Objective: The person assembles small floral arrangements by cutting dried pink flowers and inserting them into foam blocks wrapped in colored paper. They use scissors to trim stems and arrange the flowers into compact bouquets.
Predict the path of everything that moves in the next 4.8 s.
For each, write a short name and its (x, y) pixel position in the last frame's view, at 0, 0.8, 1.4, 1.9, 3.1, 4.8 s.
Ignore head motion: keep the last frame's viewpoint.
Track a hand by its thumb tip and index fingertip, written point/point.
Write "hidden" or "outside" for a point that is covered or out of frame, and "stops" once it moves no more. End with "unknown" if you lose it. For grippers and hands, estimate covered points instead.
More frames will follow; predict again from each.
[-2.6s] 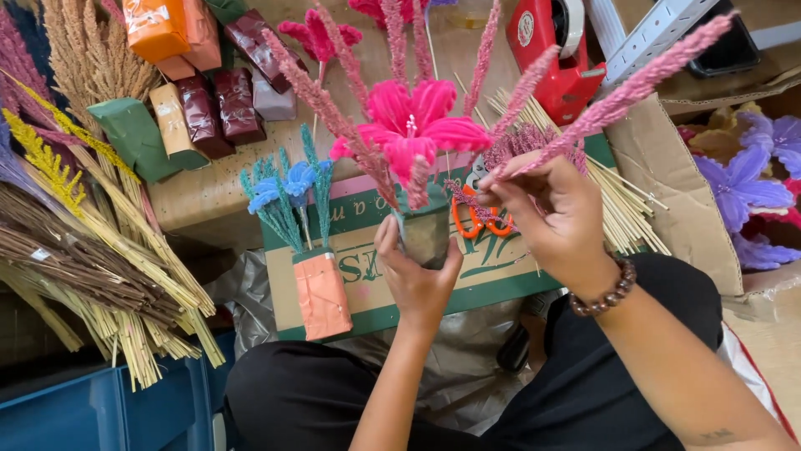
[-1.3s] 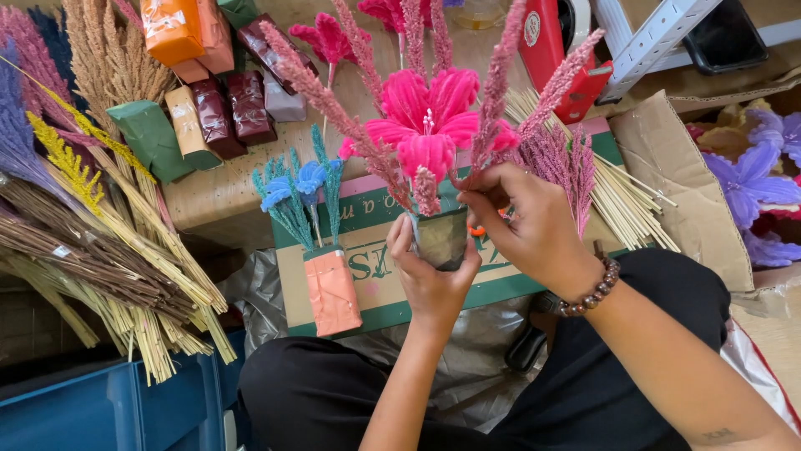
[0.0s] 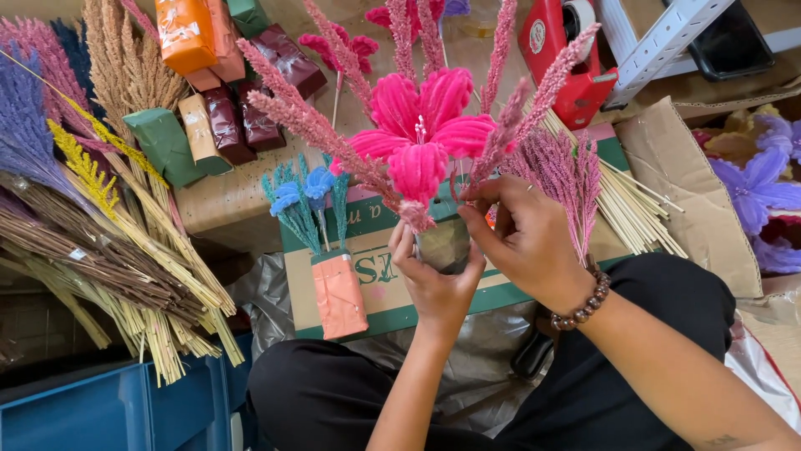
pink lily arrangement in wrapped foam block: (429, 182) (447, 182) (443, 184) (436, 188) (423, 186) hidden
long dried pink sprig: (498, 140) (539, 131) (536, 133) (535, 131) (471, 114) hidden
left hand: (471, 239)/(409, 226) (479, 234)/(421, 224) (470, 238)/(418, 225) (471, 239)/(416, 229) (463, 238)/(402, 226) (430, 246)/(406, 222)
right hand: (467, 207)/(473, 202) (447, 215)/(454, 211) (440, 222)/(445, 219) (443, 227)/(451, 230) (458, 231)/(463, 191) outside

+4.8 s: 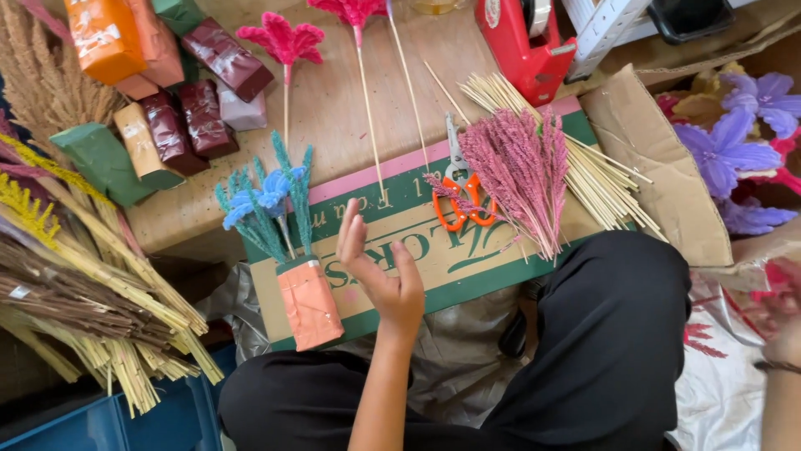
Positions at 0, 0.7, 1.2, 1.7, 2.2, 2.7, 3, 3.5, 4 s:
blue flower arrangement in peach-wrapped foam block: (292, 251) (292, 251) (290, 252) (290, 246) (253, 245) (370, 173) (387, 166) (384, 158) (385, 169)
left hand: (390, 242)/(359, 221) (334, 253)/(293, 230) (338, 283)/(260, 277) (320, 274)/(280, 288) (326, 288)/(260, 293) (401, 212)/(331, 206) (382, 213)/(339, 177) (359, 194)/(355, 182) (400, 209)/(358, 172)
right hand: outside/(788, 275) (784, 311)/(792, 308) unknown

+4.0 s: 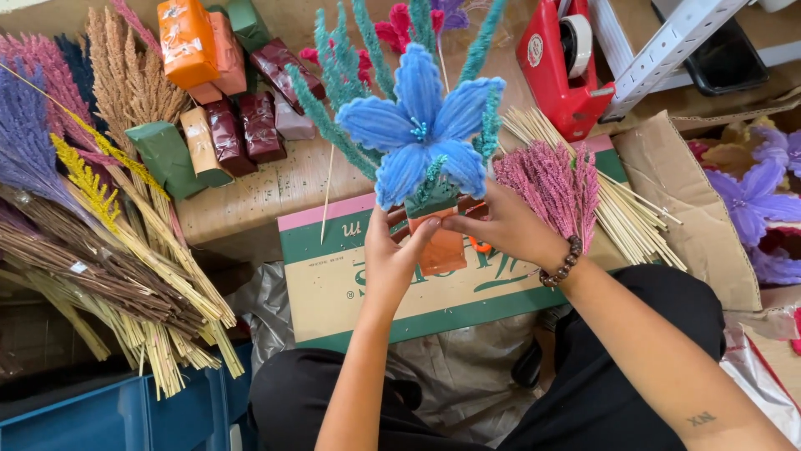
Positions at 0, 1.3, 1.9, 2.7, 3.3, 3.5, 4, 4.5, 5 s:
blue flower arrangement in peach-wrapped foam block: (431, 185) (424, 182) (423, 190) (429, 196) (426, 213) (428, 212) (424, 214) (422, 219) (423, 221)
left hand: (442, 223)/(405, 185) (415, 212)/(402, 203) (410, 219)/(395, 198) (402, 224)/(393, 188) (355, 223)/(395, 192) (343, 242)/(374, 213) (342, 228)/(404, 212) (346, 211)/(414, 190) (351, 203)/(413, 195)
right hand: (438, 223)/(440, 183) (440, 219)/(438, 190) (439, 226)/(439, 202) (449, 227)/(433, 210) (450, 237)/(429, 224) (461, 240)/(441, 230) (450, 239)/(433, 226) (447, 245)/(427, 217) (448, 251)/(429, 220)

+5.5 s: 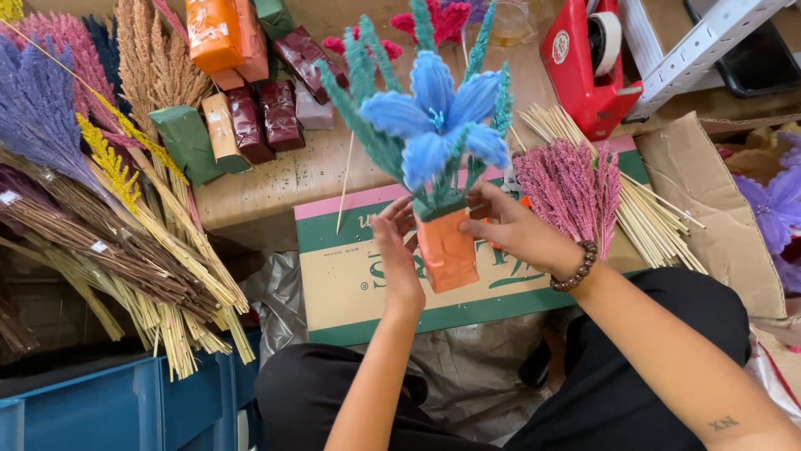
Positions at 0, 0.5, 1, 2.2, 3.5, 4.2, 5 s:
blue flower arrangement in peach-wrapped foam block: (439, 190) (383, 202) (350, 239) stops
bunch of short dried pink sprigs: (572, 193) (572, 193) (572, 193) (571, 197) (569, 192) (565, 183) (565, 176)
left hand: (380, 216)/(408, 195) (398, 238)/(368, 223) (361, 269)/(335, 265) (397, 277)/(392, 276) (555, 228)/(550, 225) (518, 247)/(509, 232) (475, 236)/(472, 223)
right hand: (458, 229)/(453, 201) (457, 222)/(460, 184) (475, 212)/(475, 175) (584, 237)/(598, 234) (551, 260)/(583, 214) (585, 226)/(598, 192) (558, 218)/(600, 179)

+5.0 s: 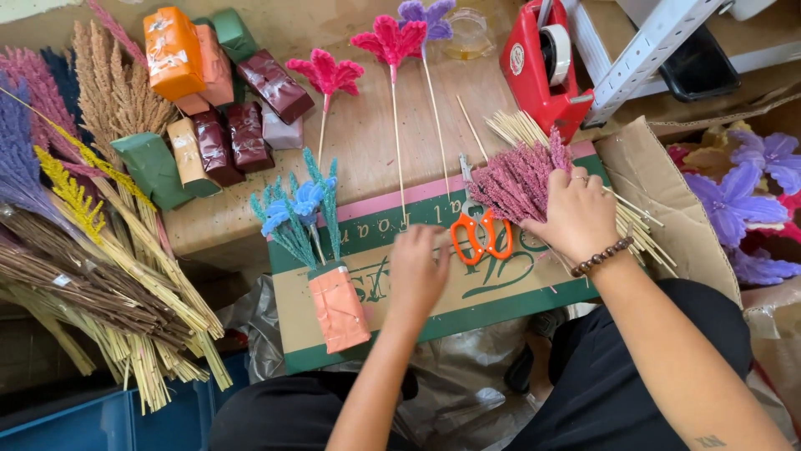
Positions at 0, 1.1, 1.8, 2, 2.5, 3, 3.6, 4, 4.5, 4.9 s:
large hot-pink chenille flower on a skewer: (390, 46) (392, 16) (406, 113) (372, 148) (334, 182) (337, 215) (332, 228) (333, 205) (335, 209) (337, 198)
left hand: (447, 246)/(443, 233) (415, 224)/(422, 228) (397, 211)/(400, 186) (398, 200)/(394, 176) (382, 194)/(386, 180) (393, 210)/(395, 204) (410, 213)/(409, 205) (394, 203)/(402, 191) (383, 206)/(396, 194) (390, 213)/(399, 191)
right hand: (526, 224)/(563, 184) (464, 184)/(463, 163) (461, 199)/(442, 191) (451, 213)/(434, 206) (448, 213)/(442, 209) (454, 211)/(450, 218) (456, 210)/(454, 216) (459, 210)/(461, 219) (464, 204)/(467, 212) (453, 206)/(450, 217)

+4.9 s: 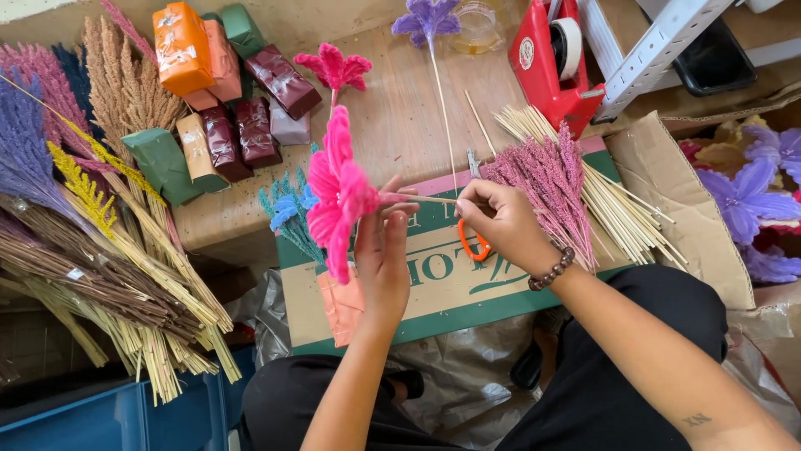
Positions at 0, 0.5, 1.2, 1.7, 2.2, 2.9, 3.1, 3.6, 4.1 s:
large hot-pink chenille flower on a skewer: (343, 197) (452, 24) (487, 2) (489, 1) (369, 105) (309, 182) (331, 120) (378, 71) (495, 33)
left hand: (396, 212)/(406, 190) (382, 218)/(390, 183) (384, 218)/(394, 185) (387, 216)/(397, 185) (398, 207)/(404, 179) (376, 195)/(383, 173) (386, 197)/(397, 173) (436, 211)/(441, 186) (536, 300)/(528, 251)
right hand: (459, 205)/(457, 215) (489, 161)/(477, 170) (498, 148)/(483, 155) (498, 150)/(482, 156) (466, 188)/(453, 192) (444, 213)/(441, 229) (448, 204)/(439, 218) (455, 194)/(444, 203) (499, 152)/(485, 160)

